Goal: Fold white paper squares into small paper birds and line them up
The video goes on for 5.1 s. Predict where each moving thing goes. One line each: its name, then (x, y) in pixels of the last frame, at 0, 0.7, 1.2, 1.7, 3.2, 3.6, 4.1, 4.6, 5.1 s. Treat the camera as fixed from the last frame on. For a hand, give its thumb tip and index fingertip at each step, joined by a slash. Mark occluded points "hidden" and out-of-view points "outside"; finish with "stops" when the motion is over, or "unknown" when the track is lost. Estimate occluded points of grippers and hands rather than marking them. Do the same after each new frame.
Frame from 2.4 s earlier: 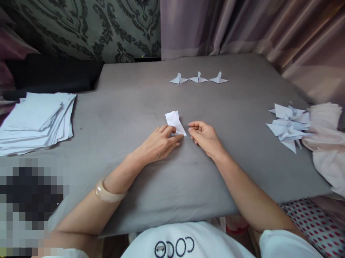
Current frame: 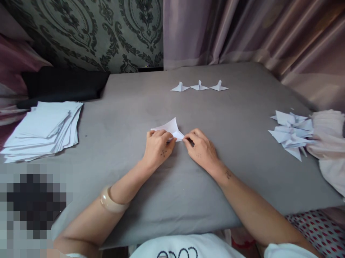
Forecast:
left hand: (174, 138)/(172, 140) (174, 137)/(172, 139) (174, 138)/(172, 136) (163, 142)/(169, 138) (175, 146)/(177, 144) (176, 148)/(179, 144) (181, 149)/(185, 141) (176, 141)/(175, 143) (170, 140)/(175, 141)
right hand: (185, 140)/(184, 141) (188, 138)/(187, 140) (188, 143)/(178, 142) (188, 145)/(177, 141) (185, 137)/(186, 142) (186, 138)/(188, 142) (195, 134)/(194, 137) (185, 139)/(186, 140) (189, 140)/(183, 141)

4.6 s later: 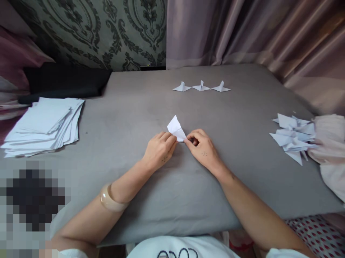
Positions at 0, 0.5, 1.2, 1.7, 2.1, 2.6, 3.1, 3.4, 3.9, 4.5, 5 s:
left hand: (176, 141)/(175, 143) (170, 140)/(175, 141) (176, 138)/(175, 142) (177, 138)/(175, 141) (177, 138)/(176, 141) (166, 143)/(173, 132) (170, 137)/(167, 127) (174, 143)/(176, 142) (174, 146)/(176, 145) (174, 147)/(179, 145) (174, 148)/(183, 144)
right hand: (185, 140)/(186, 141) (190, 140)/(184, 141) (187, 141)/(186, 142) (188, 141)/(188, 141) (189, 144)/(180, 144) (189, 147)/(178, 144) (189, 148)/(176, 144) (189, 147)/(176, 144) (193, 144)/(189, 142) (193, 141)/(185, 141) (198, 138)/(190, 131)

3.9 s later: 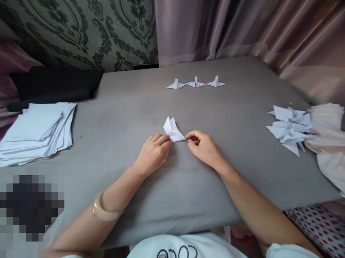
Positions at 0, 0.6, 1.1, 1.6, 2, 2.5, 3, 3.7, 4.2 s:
left hand: (170, 145)/(173, 144) (170, 146)/(175, 143) (170, 147)/(179, 142) (170, 146)/(184, 140) (172, 143)/(178, 140) (165, 138)/(168, 127) (160, 127)/(164, 128) (164, 130)/(158, 119) (170, 136)/(170, 130)
right hand: (190, 142)/(185, 140) (189, 138)/(181, 139) (194, 136)/(186, 129) (194, 136)/(187, 128) (193, 134)/(188, 127) (186, 130)/(180, 127) (194, 126)/(185, 122) (180, 134)/(179, 131) (183, 133)/(180, 129)

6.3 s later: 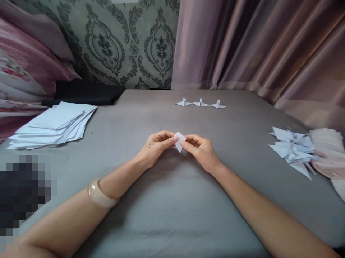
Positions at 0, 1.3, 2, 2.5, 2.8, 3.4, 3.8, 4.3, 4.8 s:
partly folded white paper: (180, 141) (184, 142) (185, 146) (186, 145) (185, 145) (184, 147) (185, 145) (183, 139) (178, 140)
left hand: (179, 138)/(177, 140) (188, 145)/(184, 147) (188, 148)/(184, 148) (176, 126)/(187, 148) (183, 134)/(187, 147) (186, 148)/(185, 148) (186, 145)/(185, 147) (185, 140)/(184, 144) (182, 139)/(180, 140)
right hand: (181, 142)/(182, 142) (180, 138)/(181, 137) (183, 134)/(183, 138) (186, 134)/(186, 137) (186, 134)/(186, 138) (184, 135)/(184, 138) (184, 134)/(183, 137) (189, 132)/(183, 140) (181, 141)/(181, 143)

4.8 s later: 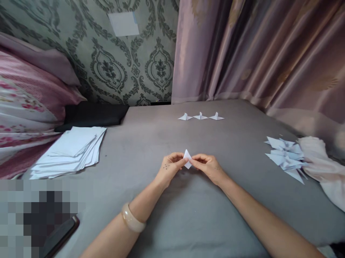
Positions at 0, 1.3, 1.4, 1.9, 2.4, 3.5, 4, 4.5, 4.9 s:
left hand: (191, 159)/(188, 159) (177, 160)/(182, 161) (177, 161)/(182, 161) (175, 162)/(180, 159) (176, 160)/(180, 158) (175, 150)/(177, 155) (177, 156)/(177, 157) stops
right hand: (190, 161)/(190, 161) (187, 158)/(179, 159) (188, 159)/(181, 160) (187, 159)/(184, 159) (187, 160)/(184, 158) (185, 155)/(186, 157) (187, 154)/(186, 158) (185, 155)/(186, 158) (185, 156)/(186, 157)

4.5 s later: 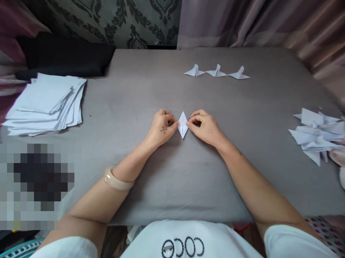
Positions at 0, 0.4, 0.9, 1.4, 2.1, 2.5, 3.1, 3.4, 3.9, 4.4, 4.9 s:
partly folded white paper: (183, 125) (183, 125) (183, 126) (183, 126) (184, 126) (183, 125) (190, 122) (189, 124) (191, 113) (191, 122) (185, 133)
left hand: (177, 123)/(178, 125) (178, 123)/(178, 125) (179, 124)/(184, 126) (177, 131)/(181, 129) (177, 125)/(178, 129) (181, 127)/(178, 124) (189, 125)/(184, 123) (195, 131)/(190, 115) (186, 121)/(180, 120) (184, 123)/(183, 122) (175, 134)/(182, 132)
right hand: (188, 123)/(189, 126) (188, 124)/(189, 126) (188, 124)/(184, 125) (195, 131)/(183, 128) (198, 130)/(188, 131) (201, 125)/(192, 124) (190, 127)/(190, 121) (190, 124)/(191, 126) (193, 124)/(191, 117) (192, 125)/(190, 125) (196, 134)/(188, 134)

